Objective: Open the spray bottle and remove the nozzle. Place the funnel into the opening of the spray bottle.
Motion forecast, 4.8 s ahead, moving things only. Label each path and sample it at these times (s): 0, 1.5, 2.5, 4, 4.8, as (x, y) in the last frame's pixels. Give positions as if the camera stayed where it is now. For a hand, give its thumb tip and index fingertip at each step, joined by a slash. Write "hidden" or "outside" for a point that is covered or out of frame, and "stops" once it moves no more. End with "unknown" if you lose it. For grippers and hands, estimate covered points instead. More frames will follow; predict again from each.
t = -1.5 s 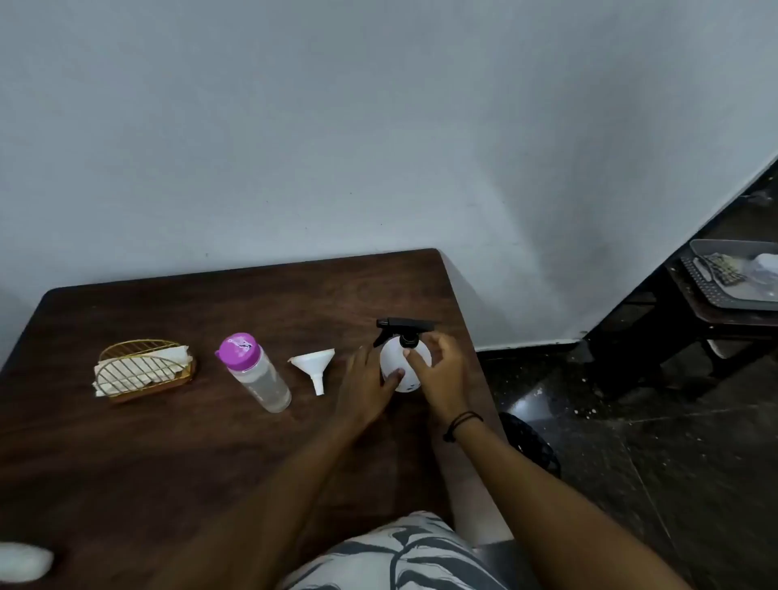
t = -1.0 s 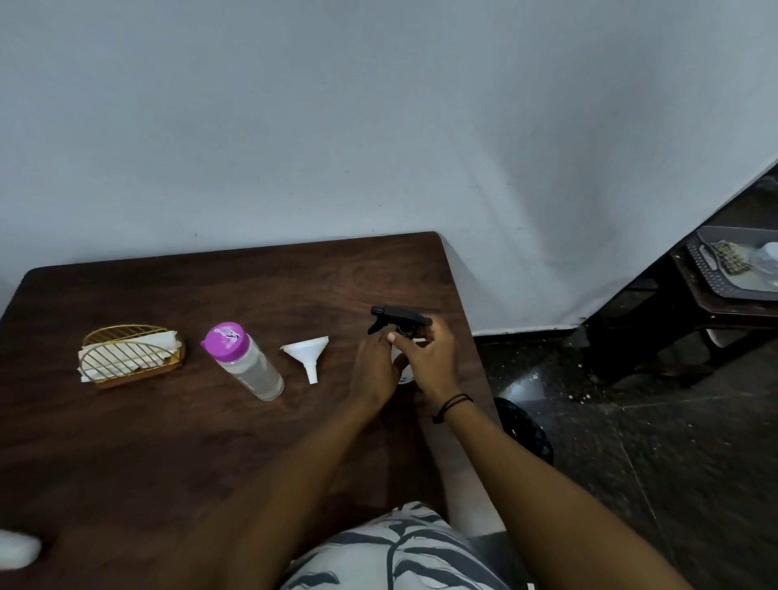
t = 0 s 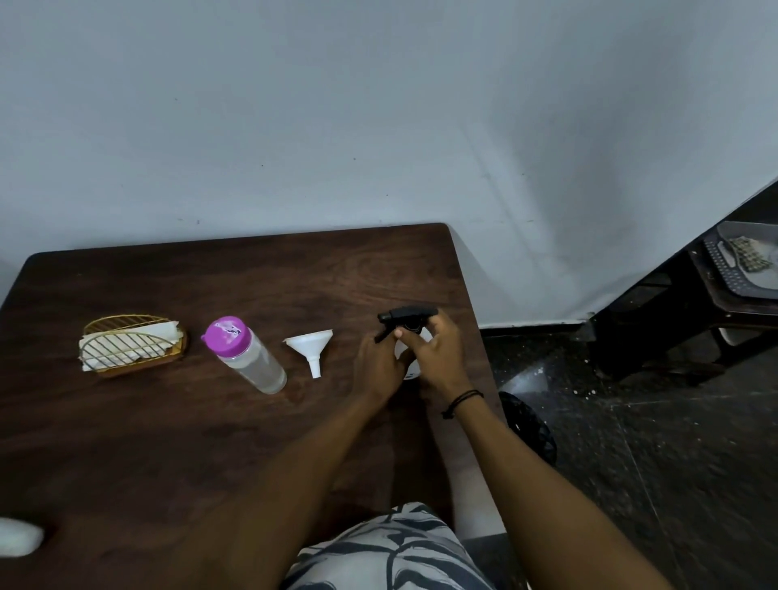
black spray nozzle with tube: (408, 317) (419, 323) (444, 315) (451, 335) (439, 349)
right hand: (398, 329)/(405, 316) (400, 333)/(423, 301) (413, 328)/(426, 311) (460, 354)/(469, 332) (437, 359)/(462, 335)

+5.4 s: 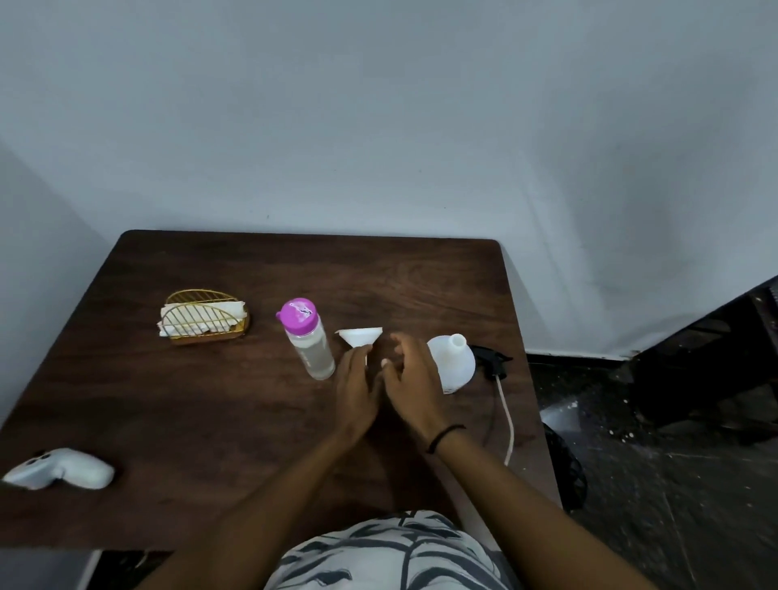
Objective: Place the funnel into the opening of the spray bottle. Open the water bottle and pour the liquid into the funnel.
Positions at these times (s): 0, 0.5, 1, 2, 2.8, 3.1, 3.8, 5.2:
white plastic funnel: (360, 337) (360, 339) (364, 315) (473, 309) (465, 328) (468, 329) (459, 334) (459, 334)
left hand: (381, 366)/(371, 350) (374, 363)/(352, 335) (369, 331)/(358, 317) (462, 328)/(452, 301) (448, 341)/(449, 319) (449, 347)/(447, 321) (314, 297)/(317, 289) (319, 340)/(300, 316)
right hand: (387, 360)/(388, 340) (375, 347)/(376, 320) (366, 328)/(378, 307) (473, 330)/(500, 293) (464, 350)/(487, 307) (466, 352)/(493, 307) (343, 297)/(341, 286) (286, 334)/(288, 304)

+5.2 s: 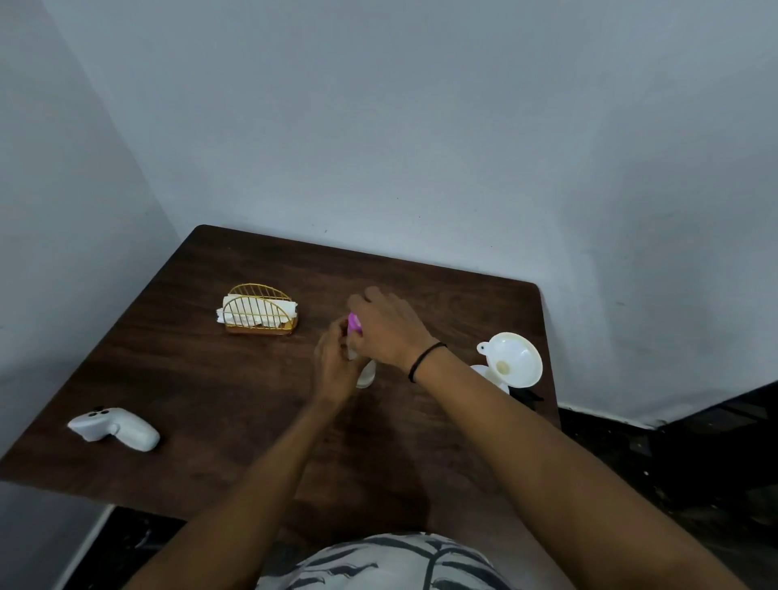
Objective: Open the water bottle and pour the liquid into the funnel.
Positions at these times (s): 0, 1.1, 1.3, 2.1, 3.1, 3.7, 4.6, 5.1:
clear water bottle: (363, 362) (362, 366) (363, 362) (363, 348) (386, 361) (540, 401) (596, 421) (600, 419)
pink bottle cap: (356, 322) (356, 327) (357, 321) (402, 374) hidden hidden (409, 378) (409, 378)
left hand: (370, 347)/(356, 322) (368, 351)/(354, 323) (373, 351)/(354, 321) (381, 347)/(351, 320) (400, 353)/(376, 326) (464, 329)/(464, 338) (484, 344)/(479, 363) (484, 344)/(479, 362)
right hand: (346, 335)/(350, 309) (347, 346)/(338, 310) (345, 328)/(353, 301) (392, 380)/(403, 374) (372, 364)/(388, 327) (512, 388)/(541, 359) (557, 413)/(570, 375) (559, 405)/(569, 365)

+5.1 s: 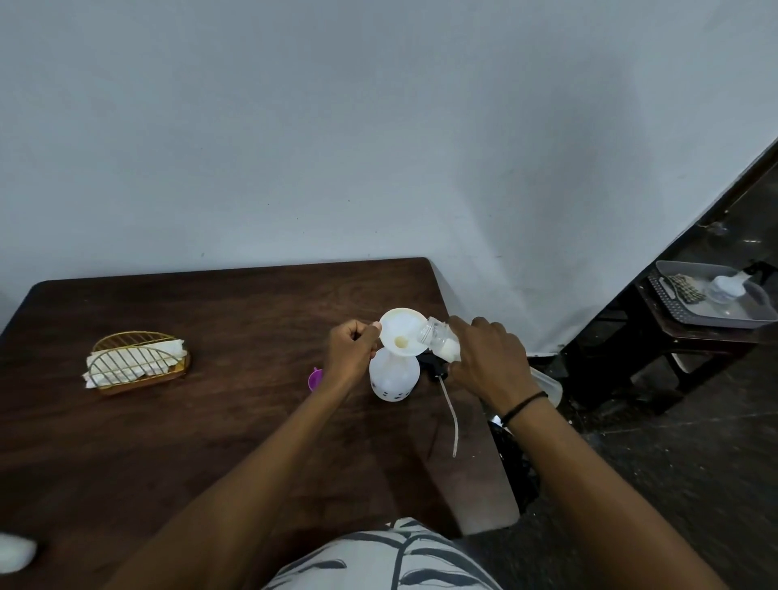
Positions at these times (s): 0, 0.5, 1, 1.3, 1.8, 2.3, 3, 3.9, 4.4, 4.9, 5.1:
white plastic funnel: (404, 332) (402, 333) (403, 334) (403, 334) (401, 334) (401, 335) (399, 336) (394, 340) stops
clear water bottle: (487, 361) (488, 360) (491, 360) (494, 360) (493, 360) (494, 359) (495, 357) (496, 349) (497, 344) (494, 322) (492, 317)
right hand: (453, 360)/(454, 322) (452, 359)/(452, 321) (452, 360)/(452, 319) (447, 363)/(452, 320) (444, 364)/(451, 320) (446, 363)/(451, 322) (444, 362)/(453, 323) (461, 375)/(457, 335) (471, 375)/(458, 339) (458, 339)/(444, 313) (455, 340)/(440, 311)

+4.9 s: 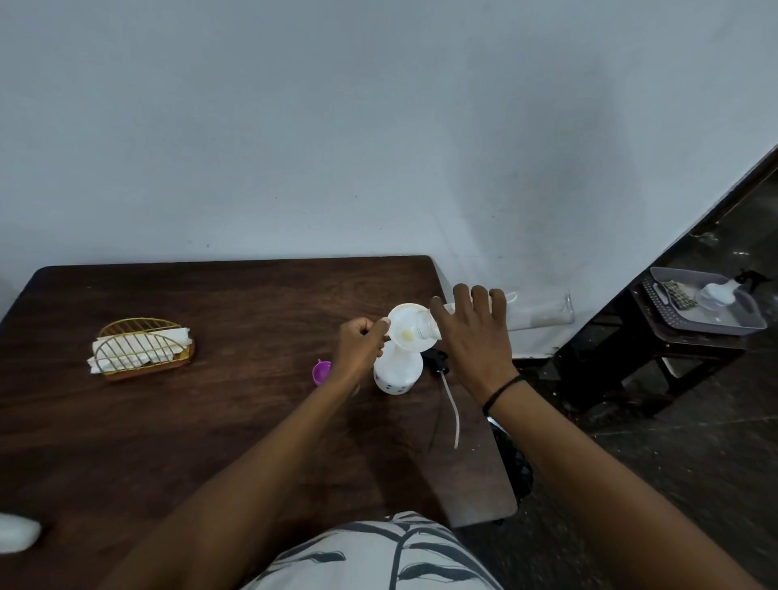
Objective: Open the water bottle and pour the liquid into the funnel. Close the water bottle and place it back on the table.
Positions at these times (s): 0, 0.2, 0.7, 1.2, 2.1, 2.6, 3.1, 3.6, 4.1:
clear water bottle: (500, 317) (498, 312) (498, 338) (501, 335) (390, 339) (361, 341) (349, 333) (336, 339) (314, 341)
pink bottle cap: (321, 371) (321, 371) (325, 373) (329, 374) (358, 250) (362, 263) (354, 266) (334, 274) (315, 286)
left hand: (385, 319)/(379, 343) (384, 317)/(378, 344) (352, 347)/(343, 350) (337, 391)/(329, 358) (367, 255)/(351, 249) (362, 270)/(375, 246) (340, 251)/(325, 239) (308, 256)/(317, 256) (276, 271)/(289, 265)
right hand: (464, 333)/(450, 307) (462, 333)/(447, 305) (469, 350)/(456, 306) (468, 352)/(454, 307) (361, 315)/(379, 281) (344, 314)/(352, 286) (332, 317)/(348, 281) (317, 322)/(335, 283) (299, 329)/(318, 291)

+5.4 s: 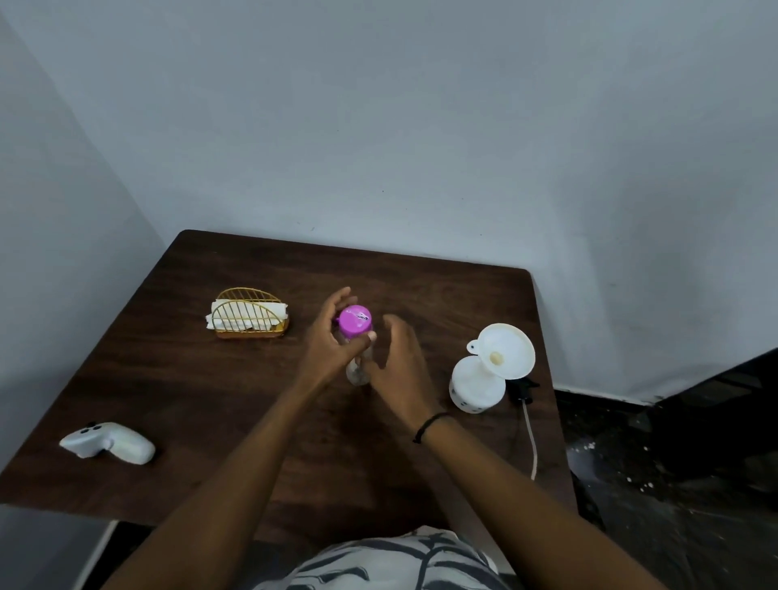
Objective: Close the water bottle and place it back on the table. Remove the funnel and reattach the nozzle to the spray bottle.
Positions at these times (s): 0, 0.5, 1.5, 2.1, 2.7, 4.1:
white plastic funnel: (503, 352) (503, 352) (474, 321) (426, 363) (413, 371) (417, 369)
left hand: (377, 335)/(351, 289) (452, 324)/(453, 326) (443, 297)/(447, 318) (407, 342)/(411, 353) (395, 350)/(406, 359) (496, 382)/(473, 352)
right hand: (360, 357)/(385, 316) (524, 373)/(542, 347) (495, 338)/(493, 323) (453, 354)/(446, 361) (429, 357)/(427, 365) (516, 391)/(534, 381)

